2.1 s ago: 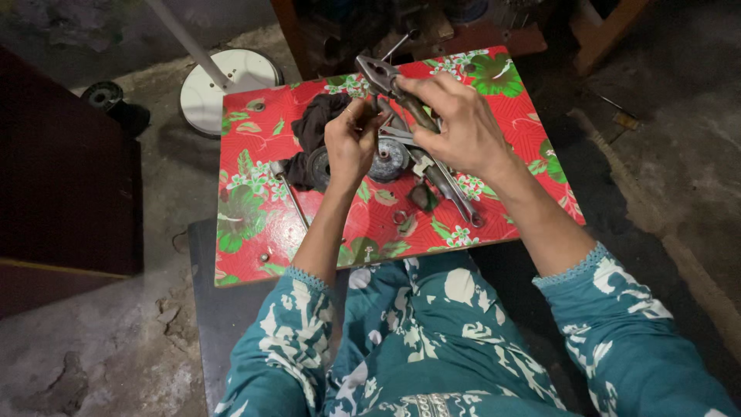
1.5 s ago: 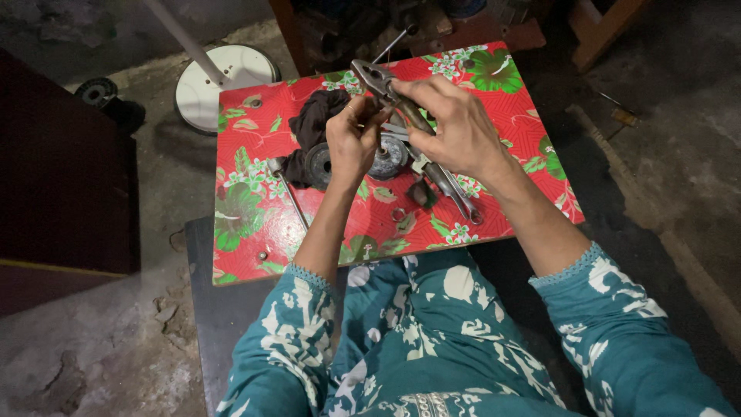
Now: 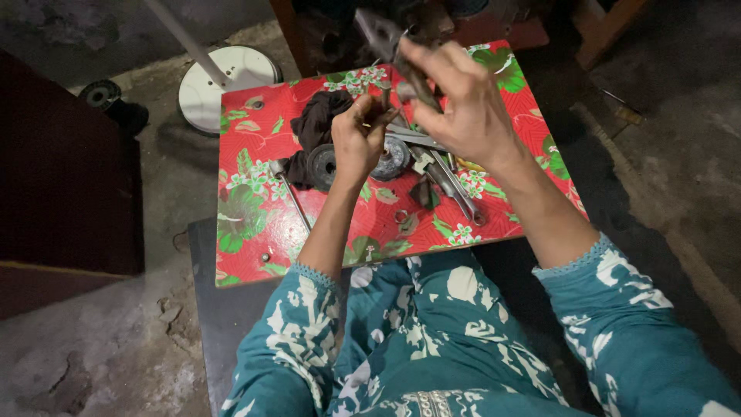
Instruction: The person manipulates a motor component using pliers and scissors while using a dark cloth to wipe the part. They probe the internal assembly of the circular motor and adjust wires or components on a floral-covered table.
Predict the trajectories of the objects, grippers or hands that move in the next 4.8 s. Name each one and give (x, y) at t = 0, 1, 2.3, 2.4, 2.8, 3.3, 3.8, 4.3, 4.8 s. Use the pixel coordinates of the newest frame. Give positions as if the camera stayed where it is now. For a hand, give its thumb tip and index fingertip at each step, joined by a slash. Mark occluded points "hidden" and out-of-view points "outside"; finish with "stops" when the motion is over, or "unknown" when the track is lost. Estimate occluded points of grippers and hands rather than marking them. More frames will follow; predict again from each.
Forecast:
metal pliers: (399, 60) (403, 77) (432, 119) (440, 132) (454, 144) stops
round metal motor housing: (390, 158) (390, 158) (390, 158) (390, 158) (380, 156) (386, 150) (382, 150) stops
short thin metal rod: (384, 100) (385, 99) (372, 103) (358, 121) (368, 154) (381, 193) stops
left hand: (390, 111)/(378, 110) (390, 111)/(377, 112) (380, 122)/(371, 121) (365, 138)/(358, 133) (354, 160)/(345, 146) (370, 156)/(359, 151) (392, 179)/(379, 159) (385, 175)/(378, 152) (386, 175)/(381, 152)
right hand: (416, 99)/(409, 45) (427, 112)/(411, 61) (446, 142)/(438, 104) (443, 152)/(441, 117) (392, 163)/(396, 135) (389, 154)/(390, 142) (396, 157)/(400, 149) (397, 153)/(403, 150) (390, 150)/(400, 150)

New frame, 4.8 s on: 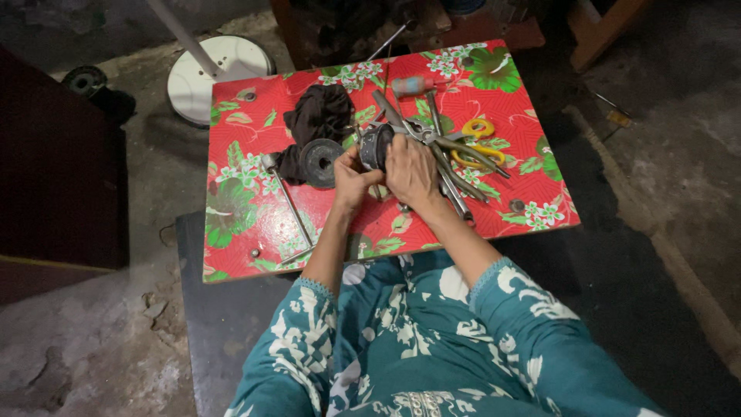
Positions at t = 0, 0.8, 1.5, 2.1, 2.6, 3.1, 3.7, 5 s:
small dark piece of sandpaper: (404, 206) (404, 206) (396, 170) (391, 149) hidden hidden hidden hidden
right hand: (388, 147)/(398, 148) (402, 124)/(401, 149) (387, 148)/(387, 136) (391, 141)/(395, 138) (389, 159)/(390, 153) (382, 156)/(384, 153) (389, 130)/(397, 131) (382, 145)/(387, 145)

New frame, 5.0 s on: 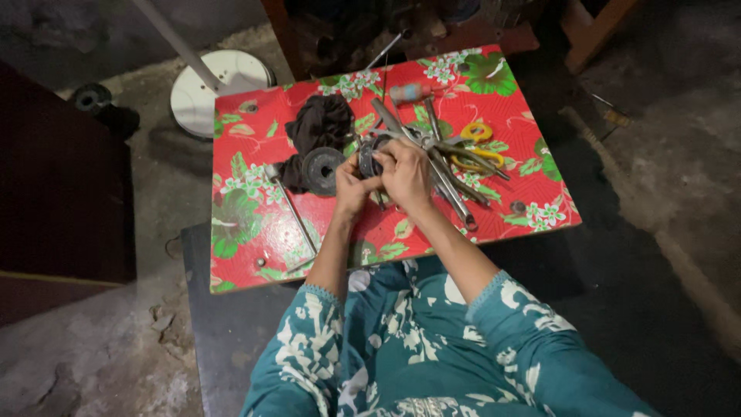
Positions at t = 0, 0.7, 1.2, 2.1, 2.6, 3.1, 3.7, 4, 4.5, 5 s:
small dark piece of sandpaper: hidden (392, 143) (383, 166) hidden hidden (398, 170) (399, 155) (402, 166) (392, 160) (389, 161)
left hand: (380, 178)/(376, 158) (351, 153)/(363, 150) (350, 151)/(359, 147) (353, 149)/(363, 142) (348, 154)/(356, 146) (345, 154)/(353, 144) (350, 157)/(357, 146) (358, 159)/(359, 156) (365, 164)/(365, 150) (368, 164)/(363, 152)
right hand: (379, 152)/(384, 152) (395, 144)/(395, 135) (393, 174)/(388, 165) (389, 173)/(384, 167) (380, 179)/(372, 174) (404, 173)/(398, 168) (400, 162)/(398, 146) (398, 167)/(402, 159) (399, 160)/(401, 154) (399, 158)/(400, 152)

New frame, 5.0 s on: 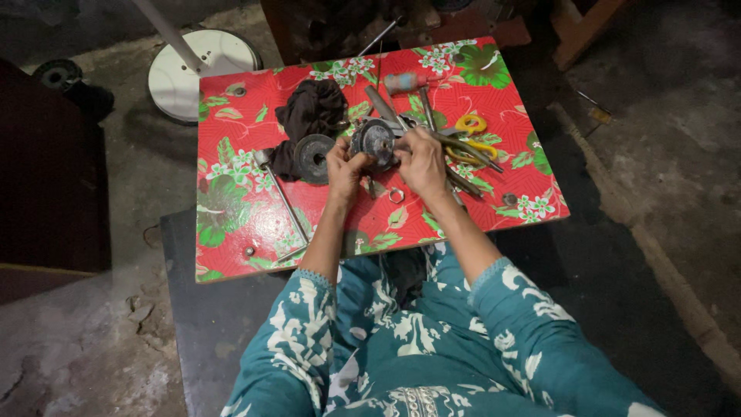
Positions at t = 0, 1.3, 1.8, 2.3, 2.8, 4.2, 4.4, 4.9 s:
small dark piece of sandpaper: (389, 153) (403, 158) (411, 158) (398, 132) (400, 131) (407, 129) stops
left hand: (367, 156)/(362, 144) (365, 146)/(366, 139) (354, 140)/(358, 126) (356, 138)/(360, 128) (357, 137)/(363, 129) stops
right hand: (400, 150)/(401, 144) (406, 151)/(405, 150) (400, 161)/(406, 153) (396, 135)/(398, 128) (394, 132)/(398, 126) (403, 133)/(406, 129) (381, 124)/(384, 122) (398, 132)/(404, 128)

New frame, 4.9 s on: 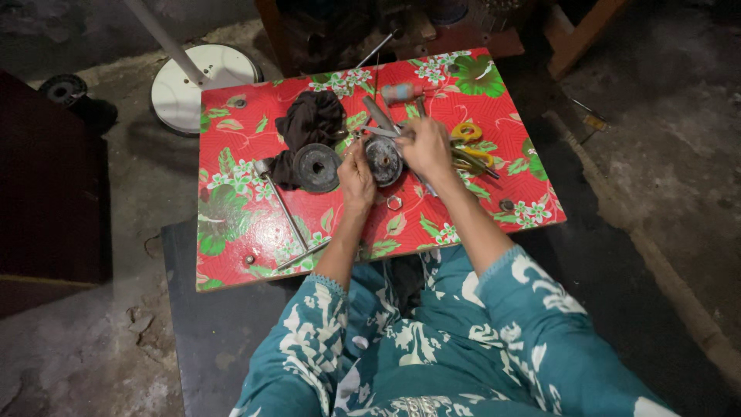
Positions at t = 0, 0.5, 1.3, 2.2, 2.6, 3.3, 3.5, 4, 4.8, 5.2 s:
small dark piece of sandpaper: (404, 134) (412, 152) (401, 141) (404, 163) (405, 172) (411, 147) (405, 143) (402, 144) (398, 145) hidden
left hand: (360, 146)/(368, 138) (356, 145)/(366, 136) (356, 146)/(363, 138) (357, 144)/(365, 141) (367, 152)/(370, 141) (364, 136)/(369, 126) (347, 135)/(362, 145) (343, 146)/(352, 151) stops
right hand: (398, 138)/(403, 134) (407, 157)/(411, 151) (401, 145)/(404, 143) (392, 138)/(392, 139) (401, 176)/(405, 176) (408, 147)/(410, 141) (403, 150)/(402, 142) (385, 140)/(387, 132) (402, 145)/(405, 146) (390, 147)/(394, 145)

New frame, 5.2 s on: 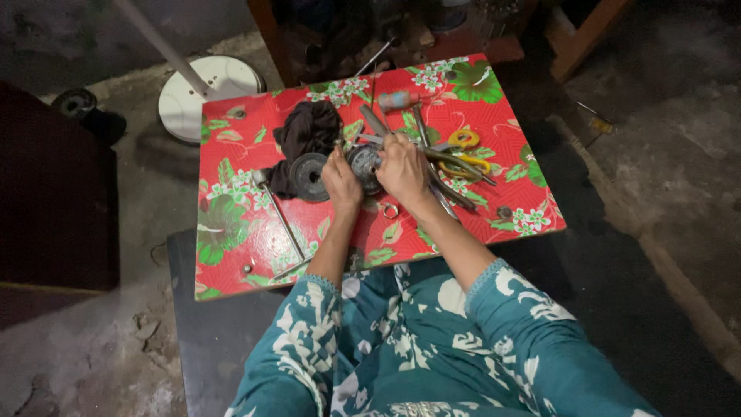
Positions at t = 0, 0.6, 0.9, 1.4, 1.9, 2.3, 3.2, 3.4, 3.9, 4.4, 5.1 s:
dark cloth: (307, 132) (307, 132) (307, 132) (307, 132) (307, 132) (307, 132) (307, 132) (294, 127) (316, 109) (388, 114) (396, 121)
small dark piece of sandpaper: hidden hidden hidden hidden (393, 157) (383, 139) (363, 101) hidden hidden hidden hidden
dark grey disc with center hole: (313, 176) (313, 176) (313, 176) (313, 176) (313, 176) (313, 176) (313, 176) (313, 176) (316, 156) (336, 146) (336, 146)
left hand: (336, 149)/(347, 152) (360, 152)/(358, 149) (366, 143)/(356, 157) (339, 143)/(352, 150) (335, 143)/(336, 135) (333, 142)/(344, 150) (333, 144)/(343, 151) (333, 145)/(341, 145) (338, 153)/(327, 142) (333, 148)/(340, 145) (330, 141)/(346, 157)
right hand: (384, 152)/(389, 150) (391, 150)/(392, 146) (378, 152)/(379, 142) (385, 137)/(385, 130) (393, 154)/(396, 155) (380, 136)/(383, 135) (356, 110)/(361, 96) (315, 131)/(303, 120) (348, 61)/(348, 68) (390, 120)/(408, 110) (364, 150)/(356, 144)

